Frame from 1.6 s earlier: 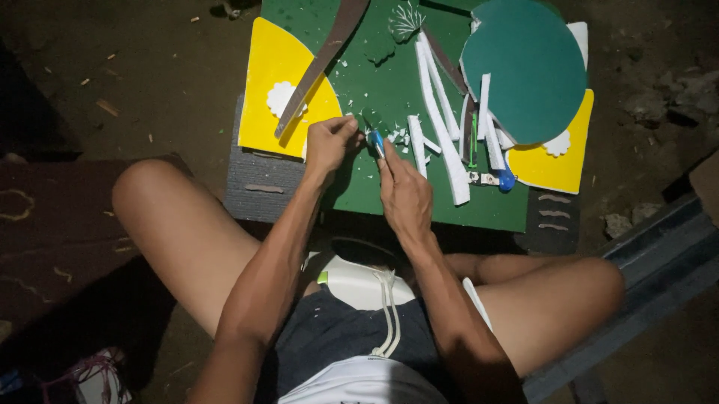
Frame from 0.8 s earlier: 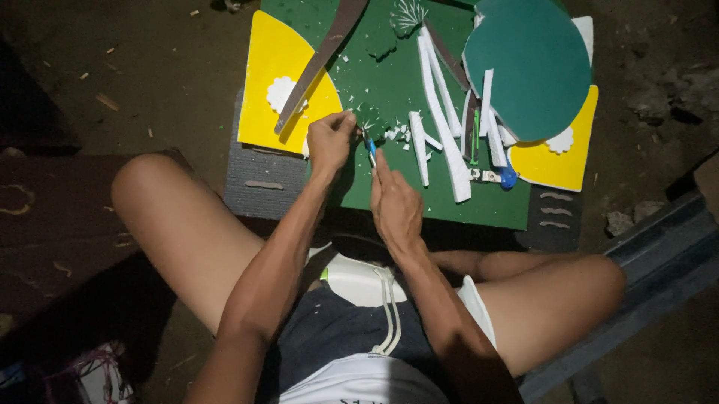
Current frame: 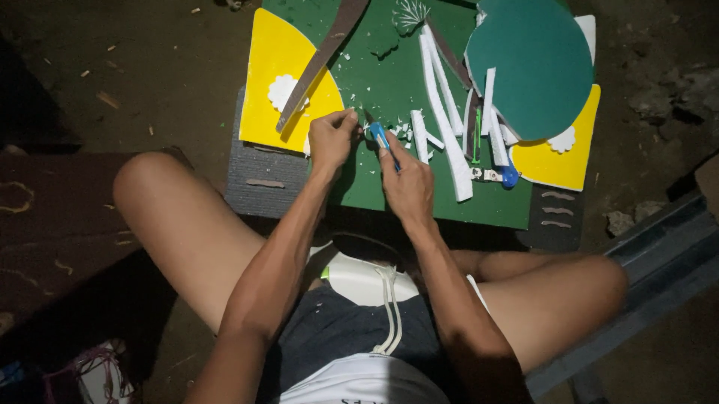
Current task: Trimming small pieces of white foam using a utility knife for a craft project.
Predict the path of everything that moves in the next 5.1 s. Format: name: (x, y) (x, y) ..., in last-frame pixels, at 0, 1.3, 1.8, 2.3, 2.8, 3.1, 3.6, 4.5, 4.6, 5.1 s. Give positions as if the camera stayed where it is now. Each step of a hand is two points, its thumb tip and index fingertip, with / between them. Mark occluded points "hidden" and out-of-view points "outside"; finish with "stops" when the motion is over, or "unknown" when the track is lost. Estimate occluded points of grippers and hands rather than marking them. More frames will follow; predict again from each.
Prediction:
blue utility knife: (380, 136) (378, 158) (384, 145) (384, 153) (403, 118) (417, 121) (416, 115) (387, 135) (384, 134) (378, 139)
small green carved foam leaf: (366, 121) (366, 123) (366, 120) (369, 121) (379, 134) (385, 132) (384, 126) (377, 111) stops
left hand: (351, 117)/(350, 114) (349, 117)/(348, 112) (351, 119)/(350, 108) (350, 119)/(349, 107) (381, 129)/(366, 115) (353, 110)/(357, 117) (372, 125)/(370, 117) (364, 116)/(361, 110) stops
right hand: (384, 154)/(385, 134) (382, 174)/(384, 154) (385, 161)/(389, 142) (389, 167)/(392, 151) (388, 144)/(407, 130) (402, 142)/(418, 133) (398, 136)/(416, 128) (391, 158)/(392, 132) (387, 157)/(388, 131) (383, 166)/(383, 135)

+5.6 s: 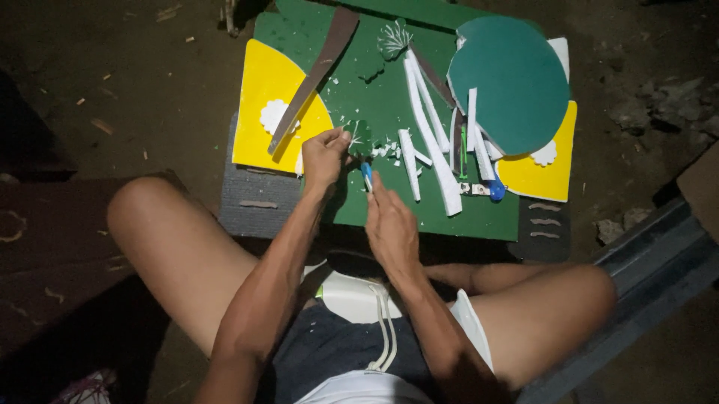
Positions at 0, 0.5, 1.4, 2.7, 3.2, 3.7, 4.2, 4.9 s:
blue utility knife: (366, 174) (371, 155) (371, 163) (396, 125) (398, 143) (388, 162) (368, 157) (360, 172)
small green carved foam leaf: (358, 137) (357, 138) (358, 139) (375, 151) (373, 158) (359, 143) (352, 135) (348, 142)
left hand: (345, 136)/(342, 132) (346, 135)/(344, 132) (347, 136)/(345, 132) (365, 151)/(359, 136) (361, 147)/(361, 139) (351, 146)/(344, 130) (348, 140)/(345, 131) (342, 144)/(339, 139)
right hand: (371, 198)/(372, 172) (375, 173)/(375, 152) (376, 180)/(377, 161) (393, 143)/(405, 131) (387, 160)/(402, 151) (391, 178)/(397, 158) (373, 176)/(377, 154) (363, 195)/(367, 171)

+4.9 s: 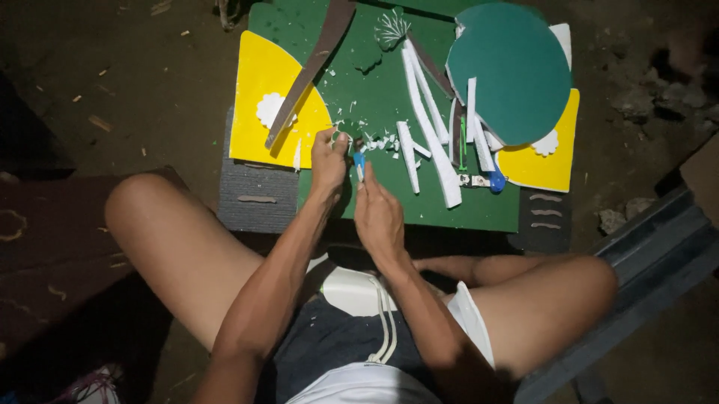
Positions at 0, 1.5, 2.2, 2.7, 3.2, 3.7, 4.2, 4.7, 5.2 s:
blue utility knife: (359, 164) (356, 160) (398, 130) (397, 125) (369, 148) (368, 153) (374, 146) stops
small green carved foam leaf: (347, 134) (349, 130) (366, 145) (363, 139) (351, 134) stops
left hand: (341, 136)/(338, 131) (341, 135)/(340, 127) (359, 139)/(360, 128) (354, 140)/(356, 130) (345, 135)/(343, 126) (343, 135)/(343, 125) (348, 138)/(348, 127) stops
right hand: (363, 187)/(367, 164) (358, 194)/(359, 162) (366, 149)/(405, 131) (393, 137)/(405, 122) (377, 165)/(378, 145) (374, 171)/(373, 151) (377, 165)/(380, 142) (385, 172)/(383, 151) (383, 167)/(381, 151)

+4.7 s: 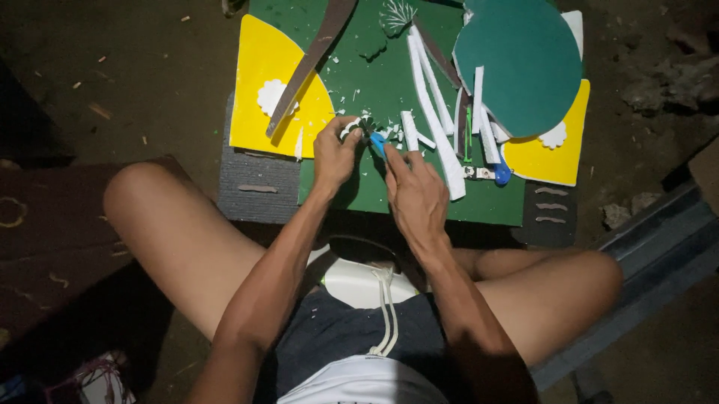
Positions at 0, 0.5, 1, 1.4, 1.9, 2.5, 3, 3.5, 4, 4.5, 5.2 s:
blue utility knife: (379, 144) (380, 141) (412, 117) (404, 107) (399, 107) (418, 138) (379, 153) (380, 153) (378, 153) (382, 161) (381, 161)
small green carved foam leaf: (358, 126) (359, 127) (359, 134) (379, 129) (376, 141) (369, 131) (359, 132) stops
left hand: (356, 132)/(355, 120) (356, 131)/(356, 120) (366, 131)/(360, 124) (376, 128)/(348, 113) (370, 118)/(372, 121) (358, 136)/(355, 113) stops
right hand: (390, 165)/(389, 144) (389, 160)/(386, 143) (403, 131)/(416, 120) (391, 127)/(410, 116) (391, 128)/(405, 119) (422, 153)/(429, 143) (386, 173)/(385, 151) (388, 172)/(386, 150) (386, 171)/(385, 150) (387, 174)/(387, 157) (385, 175)/(387, 157)

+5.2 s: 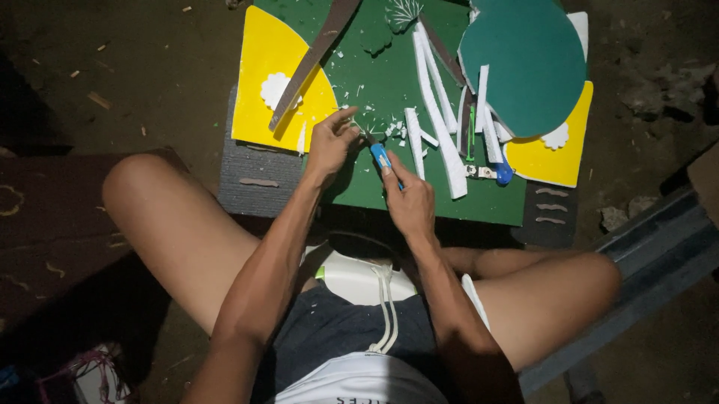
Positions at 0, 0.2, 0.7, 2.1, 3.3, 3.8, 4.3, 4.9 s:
blue utility knife: (382, 158) (382, 154) (405, 125) (410, 126) (375, 150) (372, 153) (371, 153) (378, 149)
small green carved foam leaf: (364, 131) (362, 131) (378, 143) (382, 142) (365, 125) stops
left hand: (357, 131)/(355, 110) (357, 131)/(355, 109) (368, 138)/(369, 116) (367, 132)/(370, 119) (353, 124)/(347, 115) stops
right hand: (386, 172)/(388, 154) (387, 169)/(388, 152) (391, 142)/(419, 123) (397, 142)/(426, 127) (380, 174)/(381, 149) (379, 177)/(379, 148) (379, 182)/(378, 150) (385, 169)/(384, 147)

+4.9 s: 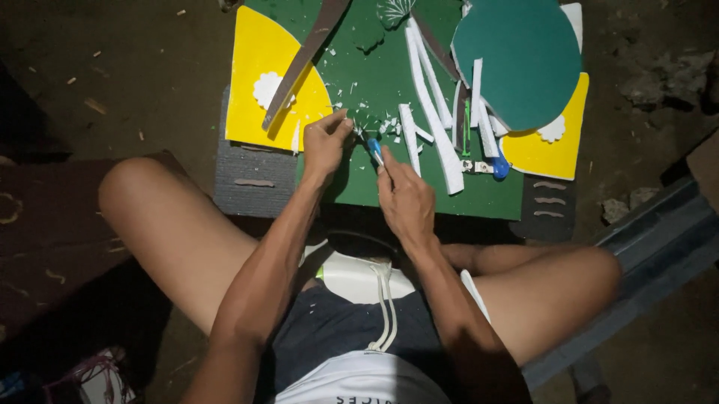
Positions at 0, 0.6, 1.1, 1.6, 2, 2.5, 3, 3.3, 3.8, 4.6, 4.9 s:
blue utility knife: (375, 150) (374, 151) (373, 152) (386, 159) (400, 120) (401, 121) (400, 125) (381, 151) (375, 149) (367, 142) (362, 139)
small green carved foam leaf: (363, 126) (361, 126) (361, 127) (359, 125) (373, 134) (376, 138) (371, 126) (351, 109) stops
left hand: (350, 124)/(346, 114) (348, 124)/(345, 113) (347, 123)/(344, 113) (343, 120)/(336, 103) (367, 135)/(357, 110) (381, 163)/(375, 116) (362, 134)/(358, 121) (345, 121)/(337, 110) stops
right hand: (383, 170)/(382, 148) (382, 170)/(379, 149) (380, 173)/(377, 150) (388, 175)/(392, 153) (389, 137)/(413, 123) (393, 137)/(415, 124) (397, 141)/(408, 131) (388, 165)/(393, 157) (383, 152)/(387, 148) (371, 156)/(373, 146) (365, 153)/(368, 145)

